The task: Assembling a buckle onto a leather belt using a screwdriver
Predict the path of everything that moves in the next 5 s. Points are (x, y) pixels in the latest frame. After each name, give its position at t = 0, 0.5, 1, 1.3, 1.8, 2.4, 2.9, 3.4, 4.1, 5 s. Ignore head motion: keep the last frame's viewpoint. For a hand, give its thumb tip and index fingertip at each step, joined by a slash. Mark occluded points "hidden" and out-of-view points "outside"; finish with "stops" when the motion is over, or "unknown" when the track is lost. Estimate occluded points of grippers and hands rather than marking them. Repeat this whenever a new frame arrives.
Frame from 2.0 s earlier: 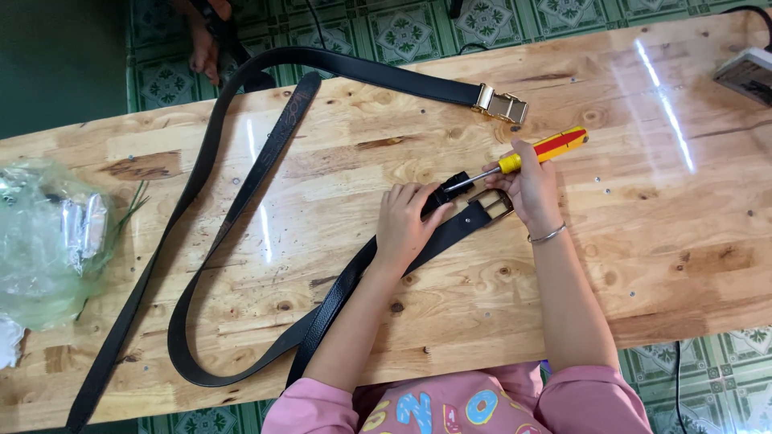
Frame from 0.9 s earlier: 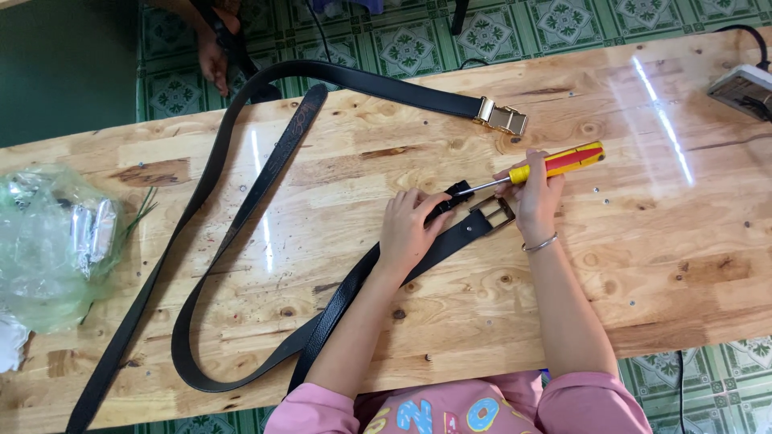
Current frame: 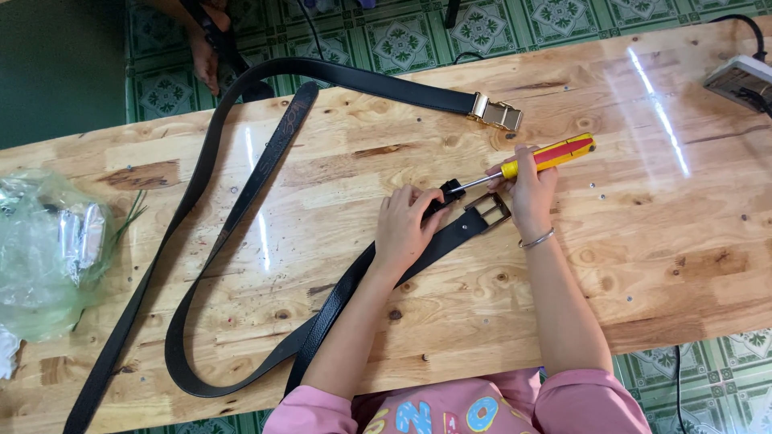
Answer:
yellow and red screwdriver: (536, 160) (538, 161) (540, 161) (531, 163) (524, 165) (526, 182) (561, 181) (535, 208) (521, 227) (530, 204)
black clamp buckle: (449, 192) (444, 193) (446, 193) (444, 193) (447, 186) (466, 176) (476, 175) stops
textured black leather strap: (334, 300) (335, 302) (335, 302) (335, 302) (336, 304) (341, 299) (343, 286) stops
left hand: (446, 211)/(440, 199) (447, 211)/(425, 201) (448, 213)/(425, 205) (447, 213)/(418, 215) (431, 211)/(427, 188) (436, 209)/(430, 181) (469, 235)/(468, 218) (465, 222)/(444, 207) (462, 225)/(444, 206) (467, 236)/(453, 215)
right hand: (518, 148)/(510, 162) (525, 144)/(515, 158) (533, 143)/(519, 156) (524, 145)/(513, 158) (514, 148)/(507, 158) (507, 166)/(510, 172) (549, 150)/(557, 157) (521, 182)/(513, 184) (504, 213)/(499, 213) (501, 197)/(509, 193)

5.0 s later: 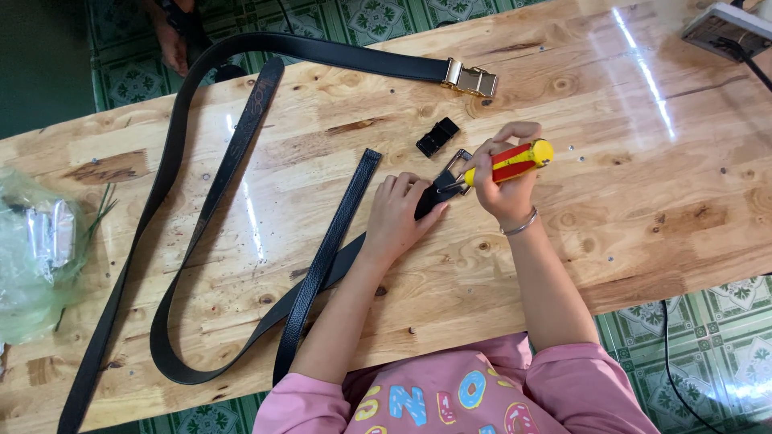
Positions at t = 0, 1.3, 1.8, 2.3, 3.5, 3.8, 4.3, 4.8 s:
yellow and red screwdriver: (503, 166) (483, 160) (468, 154) (461, 167) (460, 155) (473, 153) (465, 146) (473, 165)
left hand: (444, 206)/(429, 185) (443, 206)/(431, 181) (435, 198)/(435, 185) stops
right hand: (474, 162)/(482, 157) (444, 157)/(479, 133) (442, 167)/(468, 139) (423, 180)/(442, 160) (426, 168)/(473, 145) (449, 167)/(476, 142) (441, 167)/(484, 135) (424, 174)/(483, 151)

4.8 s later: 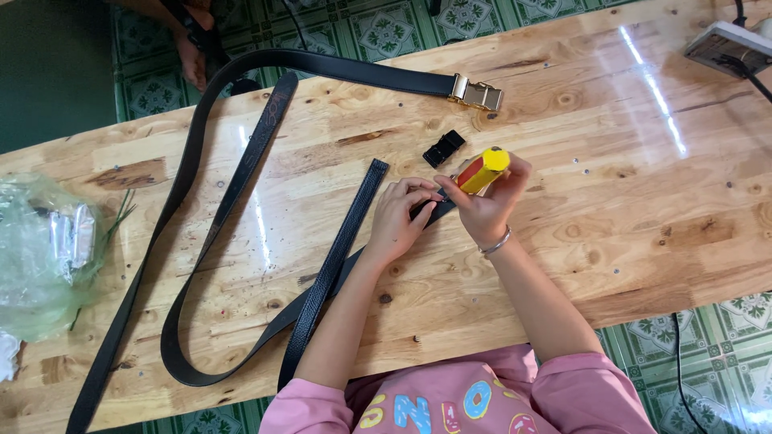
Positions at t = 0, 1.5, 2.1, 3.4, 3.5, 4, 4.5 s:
yellow and red screwdriver: (479, 174) (481, 164) (487, 173) (479, 174) (474, 172) (471, 158) (479, 158)
right hand: (431, 182)/(488, 160) (460, 173)/(480, 145) (445, 174)/(482, 158) (441, 176)/(466, 160) (437, 179)/(490, 159) (443, 171)/(461, 146) (453, 171)/(487, 151)

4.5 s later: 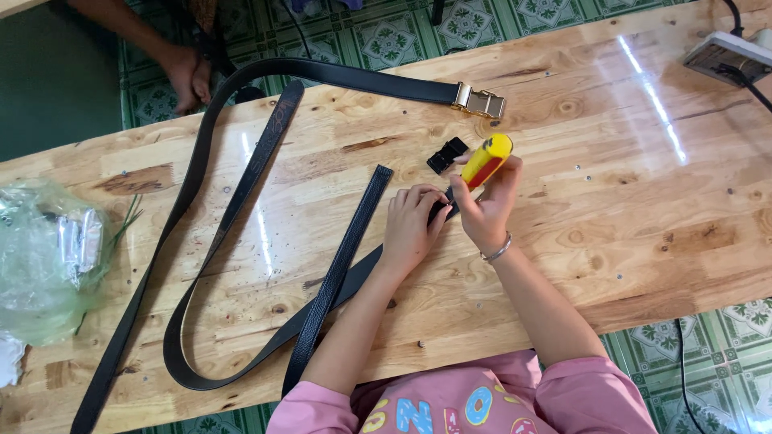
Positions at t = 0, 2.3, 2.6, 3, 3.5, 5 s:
yellow and red screwdriver: (481, 165) (467, 167) (465, 170) (466, 168) (474, 166) (486, 169)

